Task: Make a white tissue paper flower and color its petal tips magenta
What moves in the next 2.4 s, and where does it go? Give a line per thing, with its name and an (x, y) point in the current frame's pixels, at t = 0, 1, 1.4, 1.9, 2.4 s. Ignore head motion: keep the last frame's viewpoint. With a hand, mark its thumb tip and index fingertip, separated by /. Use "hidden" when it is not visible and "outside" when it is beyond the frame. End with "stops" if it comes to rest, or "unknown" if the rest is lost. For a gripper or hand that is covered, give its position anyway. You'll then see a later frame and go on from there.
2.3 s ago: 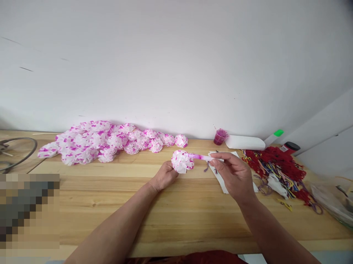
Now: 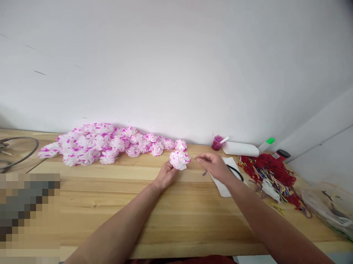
white tissue flower with magenta tips: (179, 160) (178, 152) (174, 165) (149, 174) (119, 135)
left hand: (182, 165)/(185, 168) (176, 162)/(179, 168) (168, 174)/(173, 178) (142, 205)/(148, 190) outside
right hand: (198, 158)/(196, 157) (175, 167)/(174, 166) (168, 175)/(171, 176) (150, 183)/(155, 180) (121, 138)/(122, 136)

